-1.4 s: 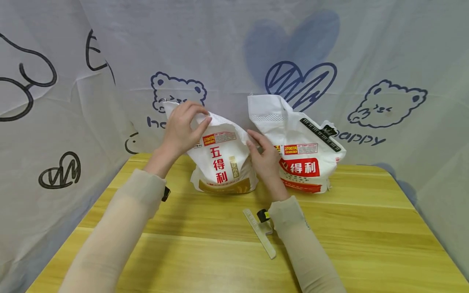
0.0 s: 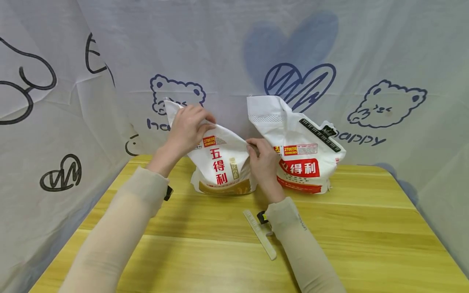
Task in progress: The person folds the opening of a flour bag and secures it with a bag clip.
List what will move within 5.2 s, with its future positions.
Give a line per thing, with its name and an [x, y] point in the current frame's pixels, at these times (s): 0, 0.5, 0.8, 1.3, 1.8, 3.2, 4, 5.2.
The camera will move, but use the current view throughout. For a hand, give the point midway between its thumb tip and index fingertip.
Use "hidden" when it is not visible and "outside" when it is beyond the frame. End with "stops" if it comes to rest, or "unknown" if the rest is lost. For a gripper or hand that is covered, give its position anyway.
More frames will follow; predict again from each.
cream bag clip: [261, 234] [261, 234] [261, 234] [261, 234] [261, 234] [261, 233] [263, 226] [263, 181]
right hand: [246, 143] [246, 144] [245, 146] [251, 155] [255, 178] [262, 220] [264, 212] [269, 178]

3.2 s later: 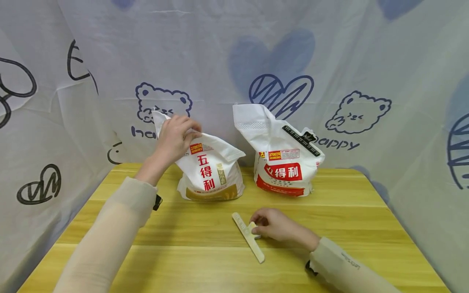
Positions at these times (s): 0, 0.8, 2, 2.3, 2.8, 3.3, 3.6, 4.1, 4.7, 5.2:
cream bag clip: [249, 236] [250, 229] [250, 184] [252, 175] [248, 164] [244, 154] [240, 148] [233, 139] [224, 134] [222, 138]
right hand: [250, 223] [251, 216] [255, 182] [256, 173] [253, 162] [249, 152] [245, 145] [238, 137] [229, 133] [227, 136]

